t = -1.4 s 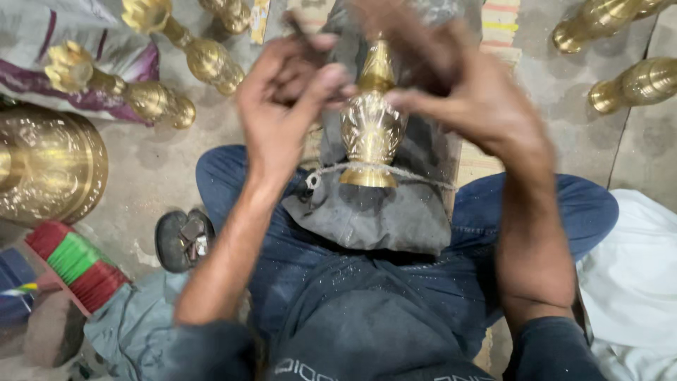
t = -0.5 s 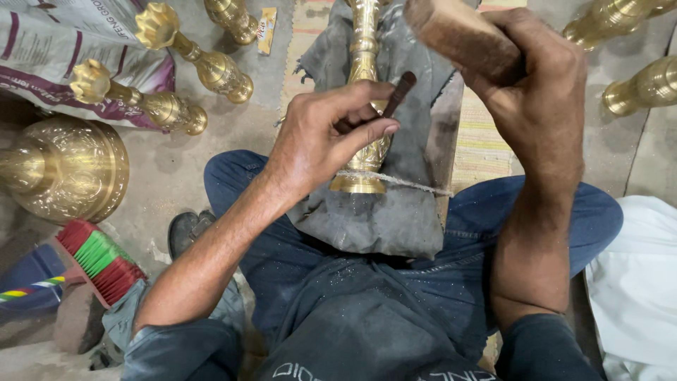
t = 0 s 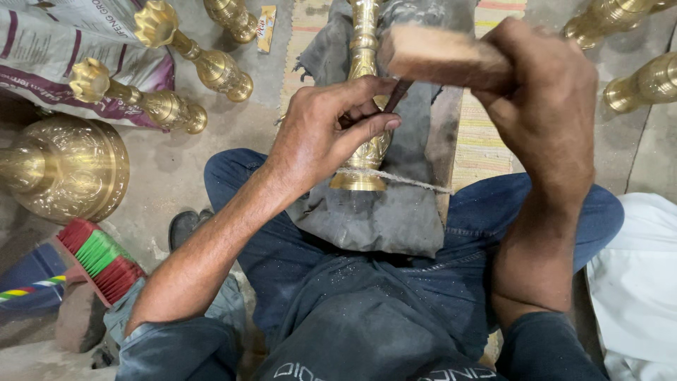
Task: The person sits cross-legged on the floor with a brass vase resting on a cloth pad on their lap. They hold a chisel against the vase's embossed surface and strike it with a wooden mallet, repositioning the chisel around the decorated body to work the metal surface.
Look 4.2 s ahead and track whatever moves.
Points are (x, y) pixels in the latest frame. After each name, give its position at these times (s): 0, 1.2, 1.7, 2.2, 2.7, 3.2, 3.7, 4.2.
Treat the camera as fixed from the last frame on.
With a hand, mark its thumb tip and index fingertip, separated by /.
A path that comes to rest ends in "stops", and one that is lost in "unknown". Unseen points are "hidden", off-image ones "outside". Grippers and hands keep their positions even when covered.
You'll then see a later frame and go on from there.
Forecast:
dark metal chisel: (392, 102) (389, 87) (386, 89) (381, 86) (377, 82) (368, 82) (359, 85) (356, 89)
wooden block mallet: (455, 59) (473, 35) (506, 37) (443, 41) (442, 33) (519, 29) (433, 32) (426, 36)
left hand: (395, 125)/(395, 86) (391, 114)/(386, 82) (389, 116)/(381, 90) (385, 114)/(377, 90) (381, 112)/(373, 83) (378, 109)/(366, 80) (374, 111)/(358, 83) (371, 111)/(355, 84)
right hand: (463, 69)/(494, 55) (488, 63)/(516, 53) (495, 78)/(512, 54) (506, 64)/(511, 50) (501, 50)/(525, 51) (497, 47)/(516, 42) (498, 32)/(517, 39) (477, 23)/(489, 25)

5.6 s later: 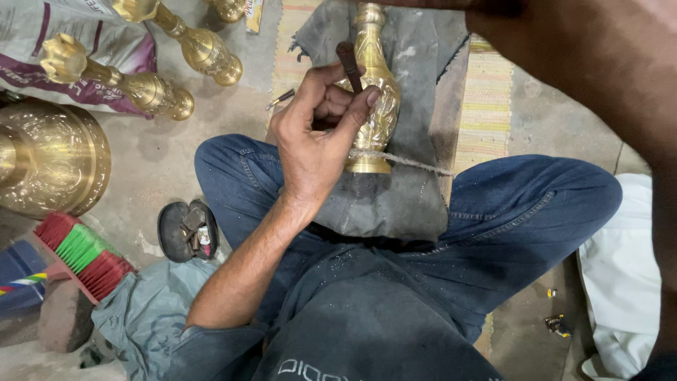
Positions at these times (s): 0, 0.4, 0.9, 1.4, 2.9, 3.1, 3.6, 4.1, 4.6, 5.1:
dark metal chisel: (352, 72) (352, 74) (344, 96) (343, 85) (344, 88) (341, 85) (343, 90) (344, 97) (344, 109) (335, 112)
wooden block mallet: (455, 3) (497, 6) (397, 26) (356, 12) (384, 21) (382, 14) (395, 10) (388, 38) (379, 53) (354, 42)
left hand: (370, 94)/(351, 67) (369, 98)/(350, 72) (365, 110)/(344, 89) (365, 105)/(348, 77) (366, 106)/(344, 85) (363, 105)/(344, 76) (366, 108)/(345, 87) (362, 109)/(340, 93) (360, 116)/(336, 102) (356, 123)/(331, 112)
right hand: (483, 14)/(495, 7) (474, 25)/(486, 15) (474, 24)/(489, 8) (454, 30)/(478, 17) (468, 28)/(483, 15) (475, 23)/(485, 16) (474, 16)/(489, 10) (467, 20)/(477, 8) (448, 42)/(455, 16) (443, 60)/(451, 26)

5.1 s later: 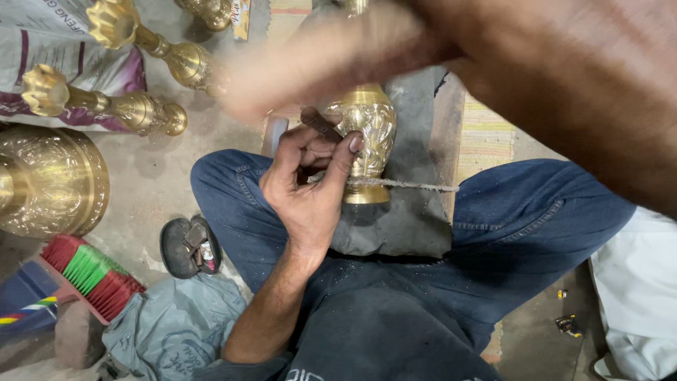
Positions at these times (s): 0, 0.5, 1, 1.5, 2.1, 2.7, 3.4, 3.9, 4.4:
engraved brass vase: (366, 99) (366, 99) (366, 99) (366, 99) (366, 99) (366, 99) (352, 100) (354, 100) (358, 86)
dark metal chisel: (328, 130) (326, 131) (335, 127) (385, 131) (390, 119) (273, 111) (301, 113) (299, 108) (364, 124)
wooden block mallet: (344, 59) (324, 42) (380, 31) (463, 53) (552, 35) (403, 40) (370, 60) (374, 65) (416, 30)
left hand: (351, 141)/(324, 131) (350, 145)/(323, 134) (355, 141)/(335, 119) (385, 155)/(380, 117) (392, 145)/(382, 106) (286, 115)/(292, 107) (311, 122)/(310, 119) (310, 120)/(311, 116) (372, 152)/(354, 119)
right hand: (440, 73)/(447, 39) (437, 78)/(443, 38) (453, 58)/(483, 15) (486, 79)/(514, 48) (495, 75)/(507, 70) (389, 99)/(422, 52) (373, 130)/(389, 37) (376, 137)/(388, 44) (419, 79)/(443, 31)

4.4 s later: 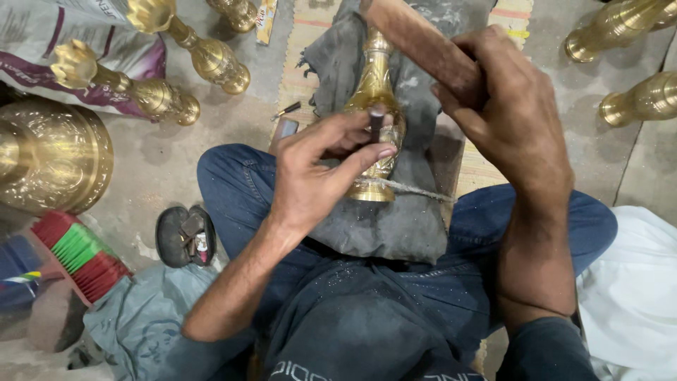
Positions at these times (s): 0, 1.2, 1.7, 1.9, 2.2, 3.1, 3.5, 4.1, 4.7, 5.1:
dark metal chisel: (376, 128) (387, 137) (401, 127) (412, 138) (418, 138) (424, 160) (417, 150) (426, 159) (420, 156) (424, 168)
wooden block mallet: (432, 49) (490, 64) (471, 96) (484, 99) (527, 124) (581, 129) (600, 131) (542, 125) (526, 144) (544, 134)
left hand: (379, 155)/(367, 123) (385, 157)/(380, 124) (396, 159)/(404, 134) (397, 160)/(408, 126) (405, 164)/(418, 128) (403, 176)/(426, 149) (401, 171)/(419, 139) (406, 177)/(427, 148) (404, 177)/(425, 148) (402, 185)/(426, 157)
right hand: (430, 93)/(456, 52) (490, 104)/(508, 82) (467, 109)/(485, 74) (487, 103)/(505, 79) (491, 70)/(518, 78) (497, 71)/(525, 70) (512, 73)/(551, 71) (499, 70)/(520, 78) (496, 72)/(521, 80) (487, 77)/(511, 90)

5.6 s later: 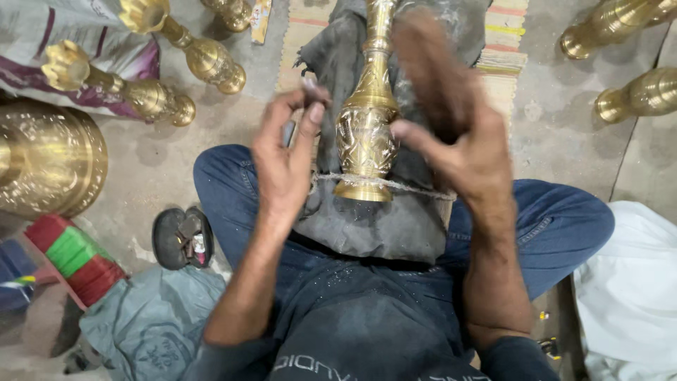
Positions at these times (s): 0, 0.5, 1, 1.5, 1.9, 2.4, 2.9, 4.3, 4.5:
engraved brass vase: (373, 91) (366, 98) (383, 144) stops
dark metal chisel: (311, 93) (330, 114) (339, 144) hidden hidden hidden hidden hidden hidden
wooden block mallet: (432, 74) (401, 84) (413, 70) (344, 121) (331, 131) (344, 142) (342, 146) (319, 163) (307, 177)
left hand: (322, 111)/(322, 94) (336, 121)/(332, 103) (360, 156)/(336, 135) (353, 154)/(334, 147) (352, 158)/(332, 146) (352, 163)/(325, 154) (350, 163)/(332, 159) (351, 174)/(331, 171) (352, 176)/(335, 169)
right hand: (401, 126)/(438, 77) (390, 143)/(407, 67) (429, 113)/(447, 70) (434, 72)/(437, 52) (440, 71)/(430, 52) (455, 93)/(456, 69) (457, 102)/(473, 87) (463, 125)/(464, 95) (428, 157)/(426, 108)

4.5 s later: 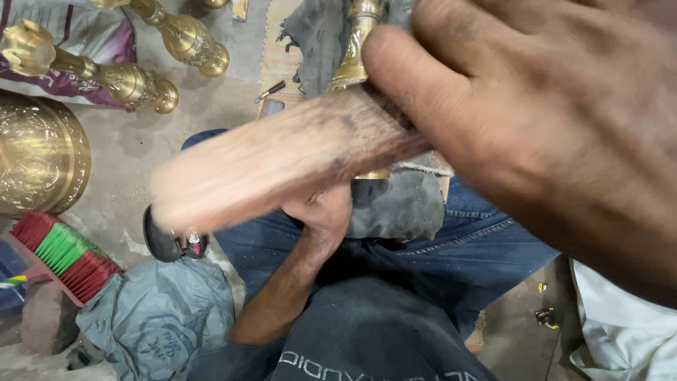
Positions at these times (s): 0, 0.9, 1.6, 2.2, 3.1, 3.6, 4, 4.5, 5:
dark metal chisel: hidden hidden hidden hidden (351, 70) (412, 99) stops
wooden block mallet: (296, 157) (373, 102) (389, 74) (383, 69) (431, 28) (474, 37) (551, 43) (551, 43) (535, 53)
left hand: (346, 157)/(328, 150) (350, 141)/(339, 122) (360, 127)/(349, 106) (361, 130)/(348, 108) (355, 107)/(350, 74) (400, 126)/(408, 90) stops
right hand: (425, 129)/(422, 73) (465, 79)/(462, 43) (457, 42)/outside (473, 64)/(469, 25) (409, 68)/(435, 34) (469, 61)/(494, 30) (494, 51)/(532, 37) (485, 64)/(514, 59) (476, 68)/(505, 66)

